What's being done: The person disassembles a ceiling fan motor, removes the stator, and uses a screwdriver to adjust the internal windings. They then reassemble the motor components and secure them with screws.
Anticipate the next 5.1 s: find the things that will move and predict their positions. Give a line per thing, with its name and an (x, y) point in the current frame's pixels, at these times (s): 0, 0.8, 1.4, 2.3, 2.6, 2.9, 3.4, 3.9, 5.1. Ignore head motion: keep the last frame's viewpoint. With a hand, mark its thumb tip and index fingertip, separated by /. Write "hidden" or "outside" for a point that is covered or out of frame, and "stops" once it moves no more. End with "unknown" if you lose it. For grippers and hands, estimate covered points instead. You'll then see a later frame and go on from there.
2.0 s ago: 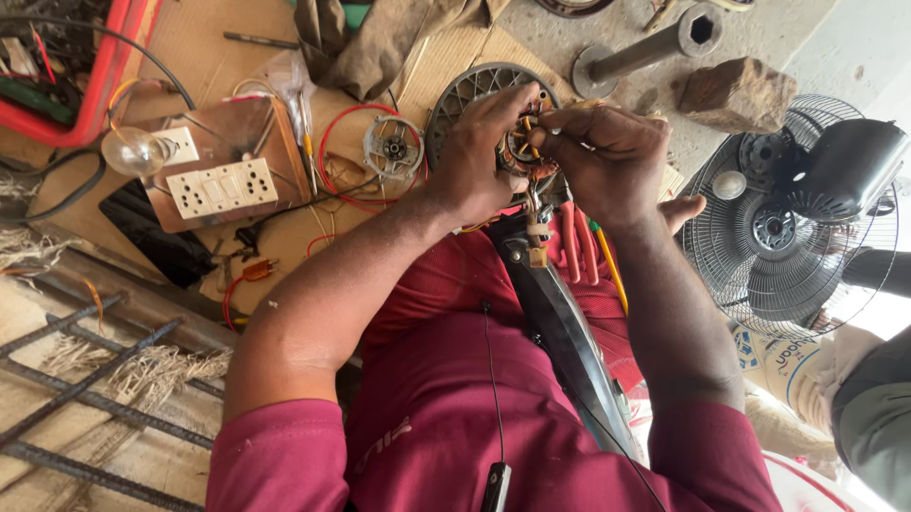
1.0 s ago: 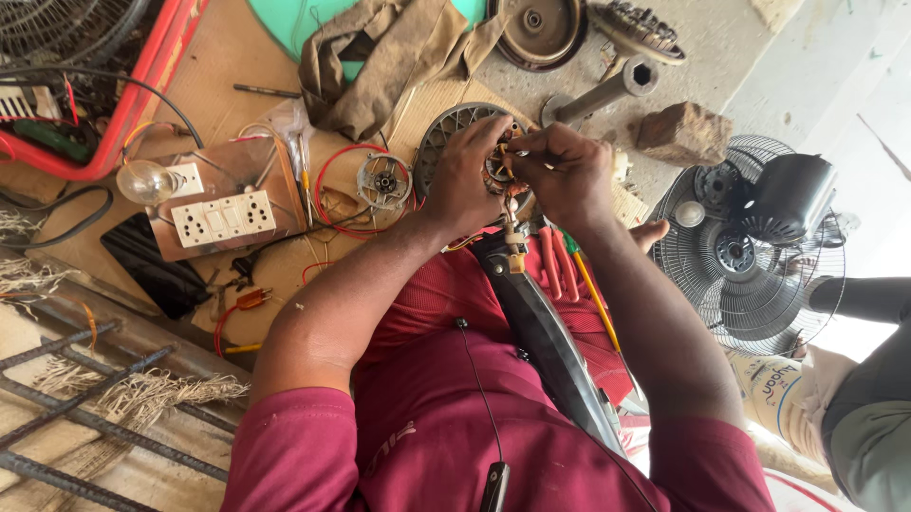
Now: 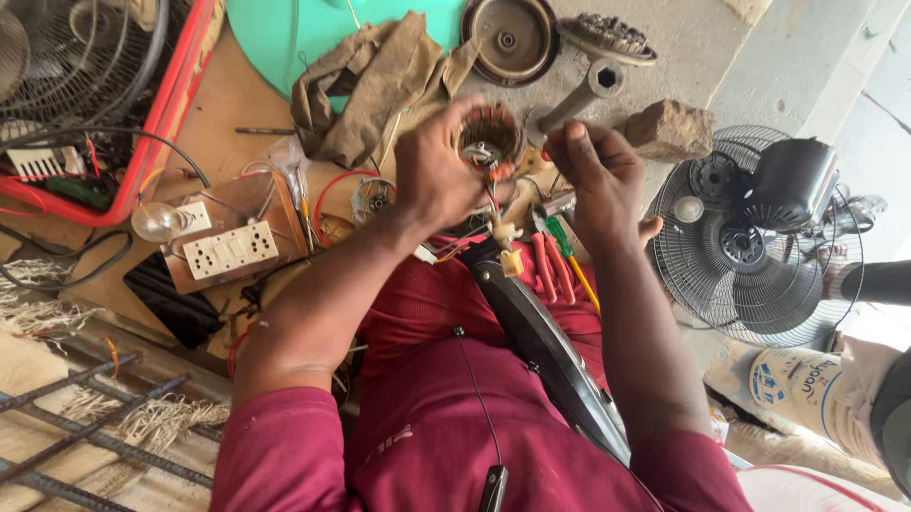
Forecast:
copper-wound stator ring: (488, 139) (420, 303) (303, 275) (271, 307) stops
rotor with steel shaft: (483, 164) (490, 169) (480, 167) (519, 170) (606, 212) (716, 308) (753, 464) (696, 465) (743, 460)
metal motor housing with black fan arm: (498, 284) (498, 284) (498, 284) (507, 254) (537, 302) (607, 350) (658, 438) (625, 452) (602, 361)
left hand: (520, 179)/(491, 105) (447, 314)/(416, 270) (339, 288)/(287, 265) (383, 245)/(372, 229) (527, 279)/(542, 182) (634, 405)/(692, 226) (542, 387)/(722, 344) outside/(737, 381) (550, 340)/(588, 259)
right hand: (575, 135)/(563, 130) (476, 186)/(484, 141) (470, 189)/(490, 155) (511, 171)/(536, 146) (629, 240)/(610, 202) (711, 359)/(739, 277) (727, 492)/(743, 450) (670, 505)/(687, 472) (724, 508)/(721, 426)

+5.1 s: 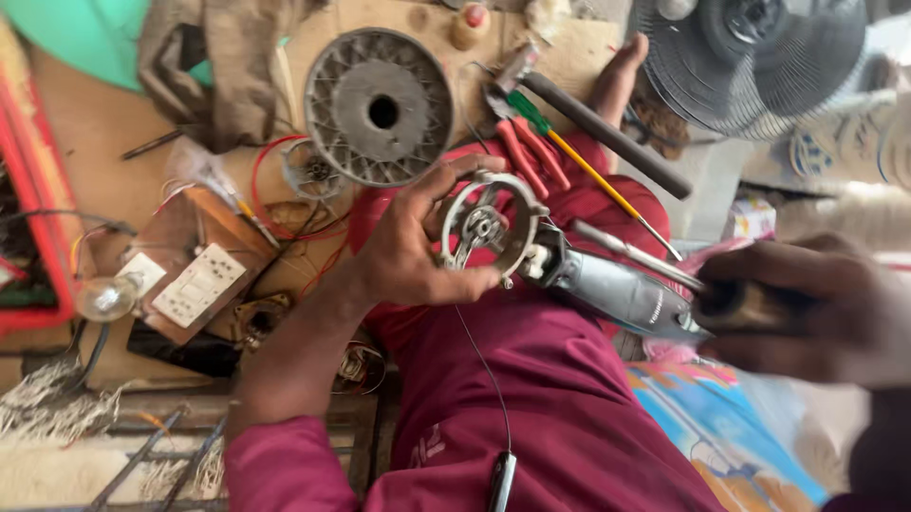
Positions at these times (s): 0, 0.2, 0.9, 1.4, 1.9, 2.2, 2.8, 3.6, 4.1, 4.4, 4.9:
rotor with steel shaft: (736, 304) (643, 253) (587, 215) (576, 206) (626, 188) (599, 177) (533, 206) (550, 277) (577, 206) (586, 176) (579, 165)
metal motor housing with black fan arm: (555, 267) (518, 241) (512, 208) (514, 193) (529, 219) (473, 235) (473, 189) (482, 195) stops
left hand: (484, 279)/(493, 166) (446, 232)/(430, 143) (447, 166)/(418, 113) (447, 131)/(435, 105) (463, 177)/(418, 115) (361, 223)/(320, 163) (434, 176)/(406, 138) (436, 311)/(437, 303) (288, 204)/(281, 205) (279, 195)/(272, 192) (343, 146)/(332, 136)
right hand: (727, 360)/(706, 278) (628, 299)/(613, 242) (585, 248)/(566, 202) (571, 234)/(555, 193) (667, 170)/(605, 172) (636, 160)/(581, 158) (545, 240)/(531, 177) (581, 288)/(536, 264) (604, 219)/(578, 179) (610, 202)/(588, 151) (603, 186)/(593, 136)

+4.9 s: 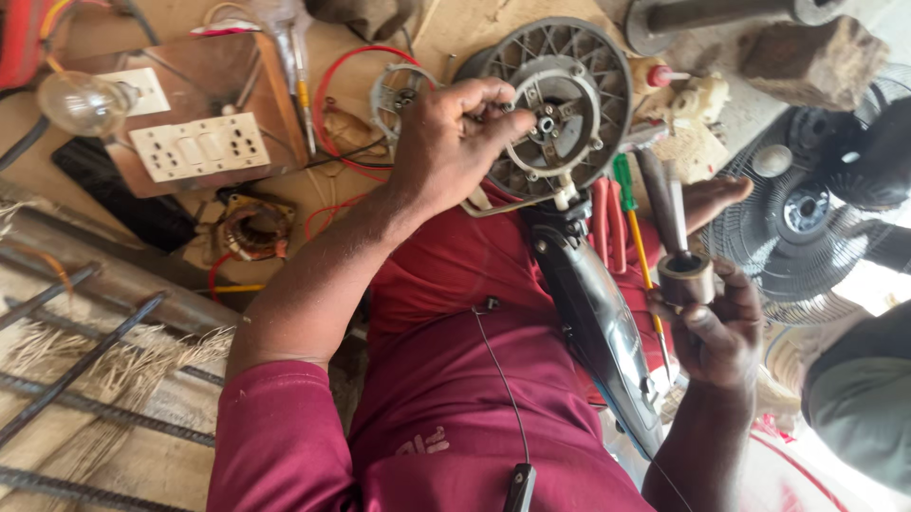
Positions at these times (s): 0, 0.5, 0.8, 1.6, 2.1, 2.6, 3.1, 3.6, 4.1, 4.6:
rotor with steel shaft: (686, 279) (685, 203) (640, 180) (570, 135) (570, 125) (581, 120) (557, 125) (574, 116) (577, 115) (567, 116)
left hand: (525, 115)/(518, 93) (433, 108)/(431, 77) (522, 159)/(501, 95) (567, 171)/(521, 74) (568, 168)/(511, 71) (569, 165)/(504, 63) (575, 161)/(510, 65) (576, 165)/(508, 69) (574, 169)/(507, 67) (578, 172)/(510, 76)
right hand: (697, 312)/(715, 265) (684, 237)/(708, 184) (635, 216)/(650, 164) (549, 140)/(552, 124) (556, 115)/(590, 124) (560, 131)/(621, 136) (533, 151)/(556, 127) (563, 114)/(584, 110) (558, 113)/(602, 102) (552, 109)/(592, 90)

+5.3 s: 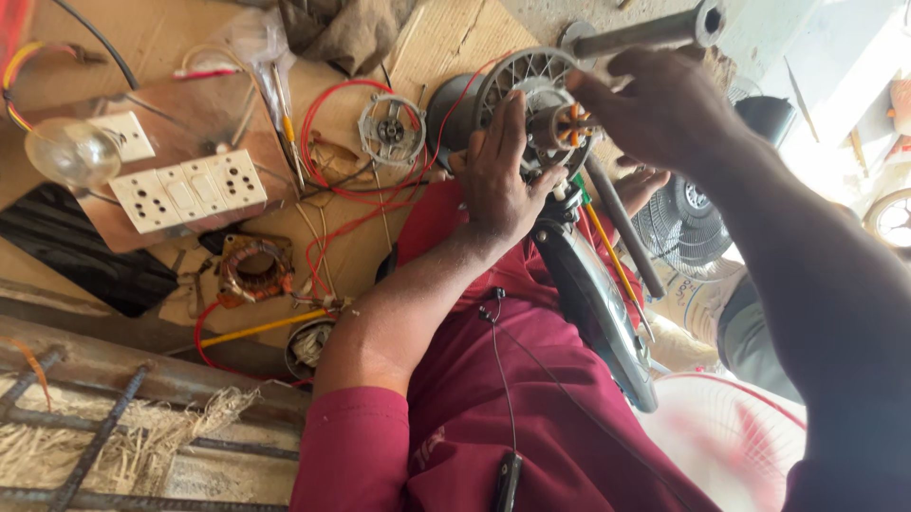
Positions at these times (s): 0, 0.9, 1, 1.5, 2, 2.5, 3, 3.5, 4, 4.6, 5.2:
right hand: (587, 85)/(611, 77) (603, 122)/(641, 173) (596, 114)/(633, 162) (619, 124)/(598, 128) (580, 130)/(610, 156) (541, 133)/(582, 152) (532, 85)/(590, 100) (570, 135)/(547, 126) (610, 113)/(641, 174) (598, 128)/(621, 148) (586, 121)/(623, 165)

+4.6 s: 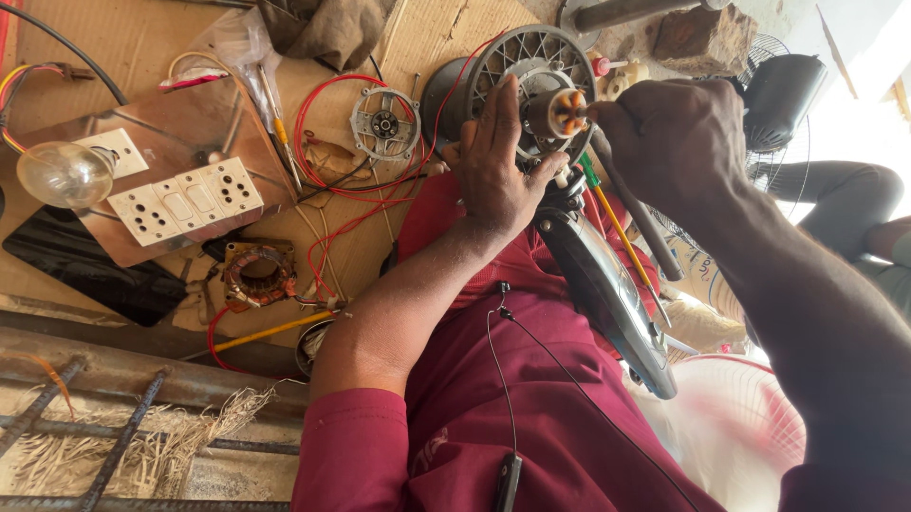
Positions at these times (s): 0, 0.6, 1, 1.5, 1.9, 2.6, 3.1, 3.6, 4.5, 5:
right hand: (596, 109)/(622, 128) (581, 102)/(624, 146) (581, 113)/(618, 149) (594, 124)/(579, 105) (597, 106)/(633, 156) (582, 119)/(619, 97) (598, 121)/(584, 110) (577, 102)/(621, 148) (592, 103)/(625, 148) (590, 143)/(614, 93)

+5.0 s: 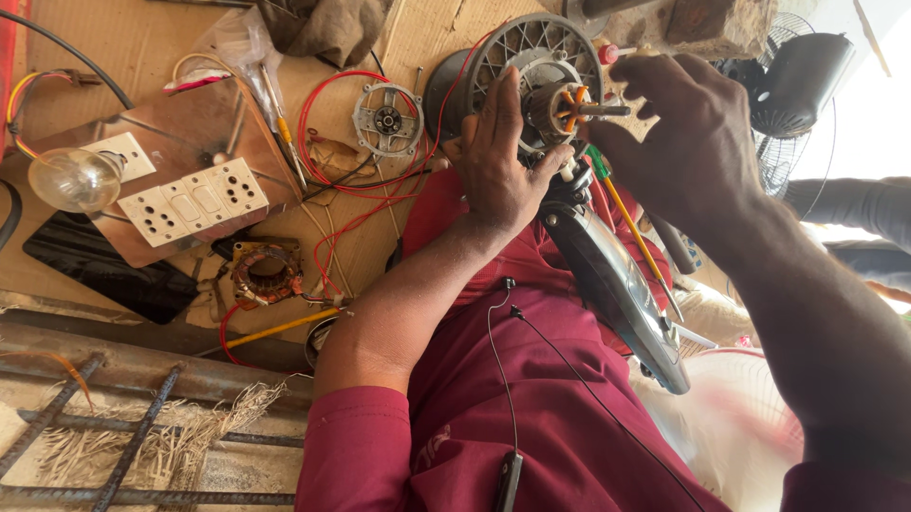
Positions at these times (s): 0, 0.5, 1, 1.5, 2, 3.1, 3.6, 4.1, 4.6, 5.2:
left hand: (569, 151)/(513, 71) (570, 153)/(512, 74) (568, 153)/(512, 75) (570, 153)/(514, 78) (569, 167)/(513, 76) (570, 147)/(541, 56) (573, 146)/(540, 55) (573, 147)/(539, 54) (573, 145)/(539, 54) (588, 133)/(553, 55)
right hand: (596, 135)/(621, 82) (608, 118)/(620, 114) (606, 117)/(624, 105) (617, 123)/(620, 108) (602, 122)/(629, 111) (581, 126)/(622, 97) (586, 123)/(601, 123) (593, 111)/(629, 154) (599, 122)/(601, 115) (609, 129)/(605, 99)

